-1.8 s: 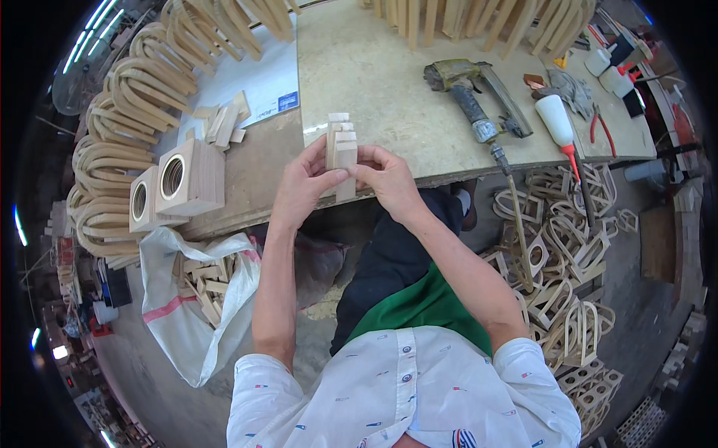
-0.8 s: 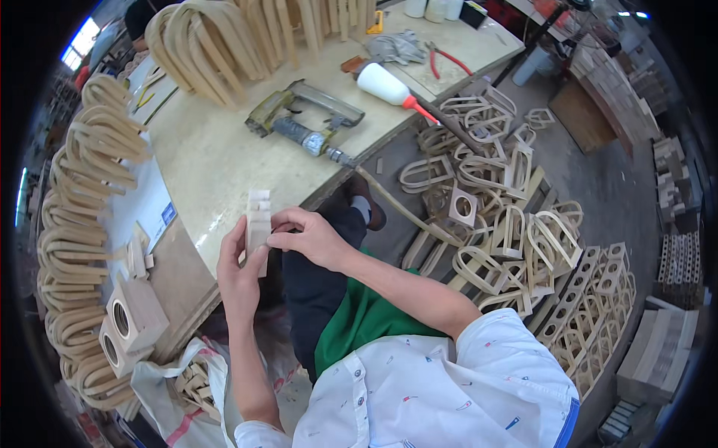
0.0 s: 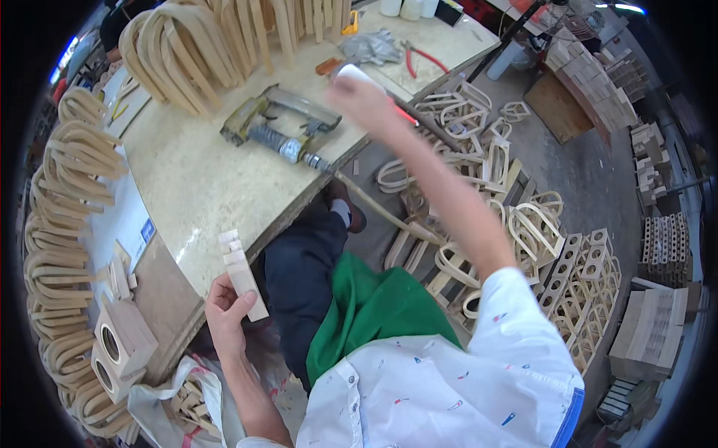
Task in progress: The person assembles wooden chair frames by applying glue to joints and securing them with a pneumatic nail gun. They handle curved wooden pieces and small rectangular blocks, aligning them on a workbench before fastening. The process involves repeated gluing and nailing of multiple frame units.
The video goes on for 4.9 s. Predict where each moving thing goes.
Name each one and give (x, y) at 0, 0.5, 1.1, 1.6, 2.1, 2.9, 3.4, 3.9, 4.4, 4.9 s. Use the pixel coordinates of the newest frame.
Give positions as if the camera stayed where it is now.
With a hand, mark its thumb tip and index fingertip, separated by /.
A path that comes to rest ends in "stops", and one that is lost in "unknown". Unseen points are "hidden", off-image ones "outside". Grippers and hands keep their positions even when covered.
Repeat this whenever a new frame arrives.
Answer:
stack of small wooden slats: (242, 276) (249, 283) (262, 242) (252, 251) (251, 255) (246, 257) (248, 252) (240, 254) (241, 251) (236, 249)
white glue bottle with red nozzle: (361, 78) (358, 87) (357, 62) (282, 104) (283, 113) (297, 119) (283, 139) (310, 131) (291, 152) (291, 159)
left hand: (251, 293)/(240, 276) (258, 301)/(246, 282) (276, 266)/(260, 240) (267, 275)/(250, 249) (266, 279)/(249, 251) (262, 278)/(245, 255) (265, 275)/(245, 252) (258, 274)/(238, 252) (261, 271)/(240, 251) (256, 267)/(235, 250)
right hand: (321, 102)/(332, 90) (348, 103)/(360, 86) (370, 53)/(352, 32) (281, 103)/(283, 73) (280, 110)/(283, 82) (295, 117)/(298, 89) (281, 137)/(281, 106) (306, 129)/(308, 98) (290, 149)/(287, 118) (292, 160)/(285, 125)

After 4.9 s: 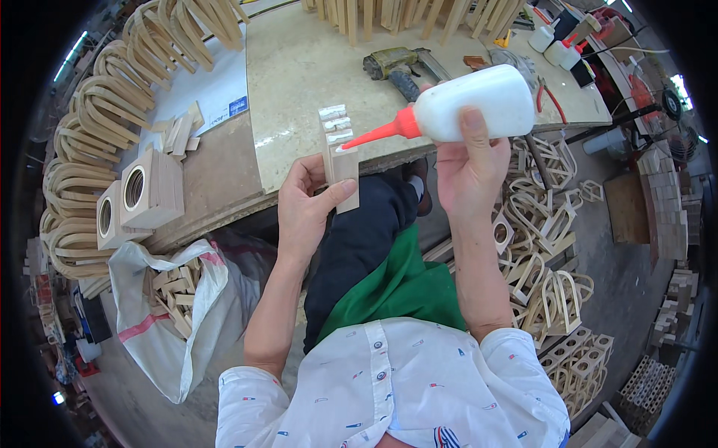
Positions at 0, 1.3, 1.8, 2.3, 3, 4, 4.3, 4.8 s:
stack of small wooden slats: (341, 158) (317, 148) (307, 151) (306, 146) (316, 151) (314, 147) (307, 152) (304, 148)
white glue bottle with red nozzle: (466, 106) (441, 110) (452, 105) (429, 116) (428, 114) (425, 118) (435, 115) (417, 120)
left hand: (355, 182)/(336, 159) (302, 137)/(308, 139) (290, 141)/(304, 144) (288, 139)/(309, 146) (296, 140)/(314, 148) (294, 138)/(313, 148) (286, 143)/(308, 148) (284, 137)/(310, 146)
right hand: (474, 107)/(464, 81) (436, 121)/(439, 94) (443, 114)/(448, 90) (423, 126)/(421, 99) (415, 119)/(422, 91) (409, 126)/(412, 103) (425, 119)/(439, 90) (400, 133)/(408, 108)

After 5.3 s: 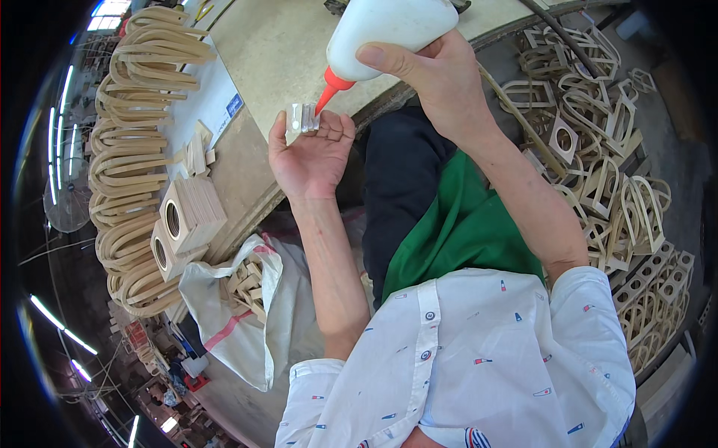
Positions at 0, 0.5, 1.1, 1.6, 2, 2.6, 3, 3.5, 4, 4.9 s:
stack of small wooden slats: (302, 120) (298, 133) (253, 160) (249, 162) (248, 154) (243, 153) stops
white glue bottle with red nozzle: (384, 31) outside outside outside stops
left hand: (277, 118)/(303, 114) (271, 139)/(288, 121) (246, 161)/(253, 157) (241, 158)/(247, 155) (240, 151)/(247, 149) (236, 153)/(244, 150) (230, 158)/(236, 152) stops
right hand: (362, 48)/(363, 12) outside outside outside (519, 113)/(514, 92) (445, 140)/(436, 123) (496, 195)/(491, 182) (467, 217)/(465, 203) (463, 221)/(460, 208) (463, 223)/(460, 209)

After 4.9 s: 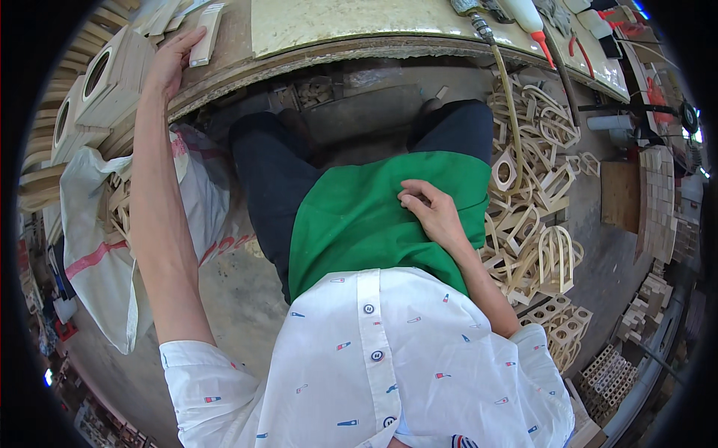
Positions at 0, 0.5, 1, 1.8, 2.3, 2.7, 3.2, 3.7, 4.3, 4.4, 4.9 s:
left hand: (198, 31)/(205, 29) (200, 31)/(205, 29) (196, 33)/(201, 32) (193, 33)/(198, 35) (202, 38)/(205, 37) (201, 46)/(205, 48) (196, 53)/(192, 56) outside outside outside outside
right hand: (406, 198)/(404, 185) (405, 195)/(403, 183) (401, 194)/(399, 183) (403, 201)/(400, 190) (390, 200)/(388, 189) (341, 145)/(339, 135) (337, 152)/(334, 149) (361, 130)/(350, 128) (363, 133)/(355, 130) (361, 135)/(354, 131) (357, 135)/(349, 130)

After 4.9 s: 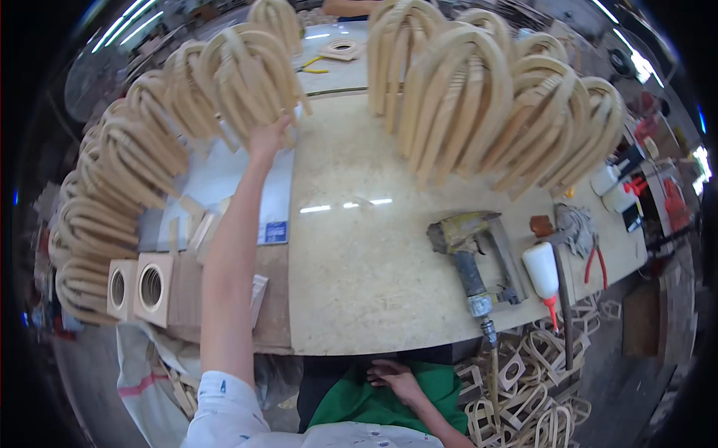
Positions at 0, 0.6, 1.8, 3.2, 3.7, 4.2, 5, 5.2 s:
curved wooden frame unit: (251, 81) (253, 90) (330, 103) (321, 130) stops
green pneumatic nail gun: (473, 255) (473, 255) (471, 252) (455, 313) (454, 316) (462, 301) (448, 294) (449, 294)
left hand: (289, 122)/(283, 120) (287, 137)/(281, 131) (371, 174)/(342, 151) (424, 349)/(412, 301) (418, 348)/(409, 313) (398, 380)/(389, 348) (526, 227)/(529, 220) (523, 227)/(524, 218)
right hand: (377, 372)/(372, 362) (376, 377)/(373, 367) (478, 288)/(487, 264) (468, 324)/(457, 328) (465, 327)/(456, 329) (473, 309)/(461, 320) (457, 298)/(449, 302) (457, 300)/(449, 303)

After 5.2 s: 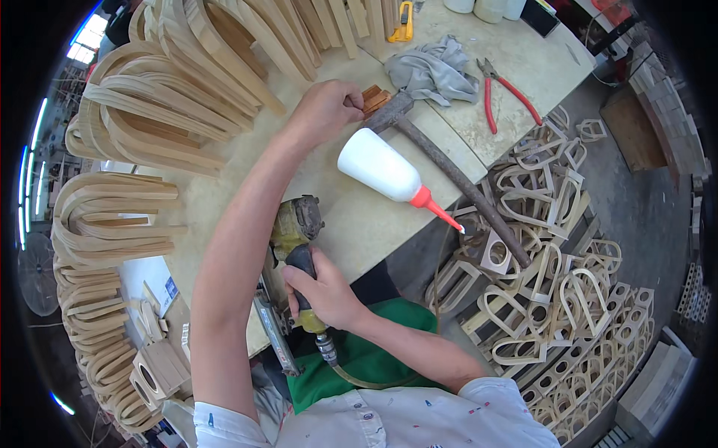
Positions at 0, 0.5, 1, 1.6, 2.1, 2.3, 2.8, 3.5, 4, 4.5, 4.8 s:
copper-colored strip of nails: (371, 97) (368, 100) (358, 102) (226, 240) (251, 239) (252, 238) (256, 233) (256, 241) (250, 250) (251, 248) (247, 257)
left hand: (357, 116)/(353, 106) (348, 114)/(349, 103) (338, 115)/(337, 101) (226, 253)/(224, 243) (250, 247)/(245, 236) (249, 248)/(243, 233) (261, 244)/(252, 234) (283, 268)/(261, 238) (286, 282)/(259, 249) (285, 276)/(261, 243) (266, 283)/(248, 255)
right hand: (285, 269)/(291, 269) (285, 268)/(291, 268) (286, 267)/(291, 264) (294, 249)/(302, 257) (295, 244)/(301, 248) (294, 246)/(300, 248) (293, 246)/(299, 245) (296, 244)/(299, 245) stops

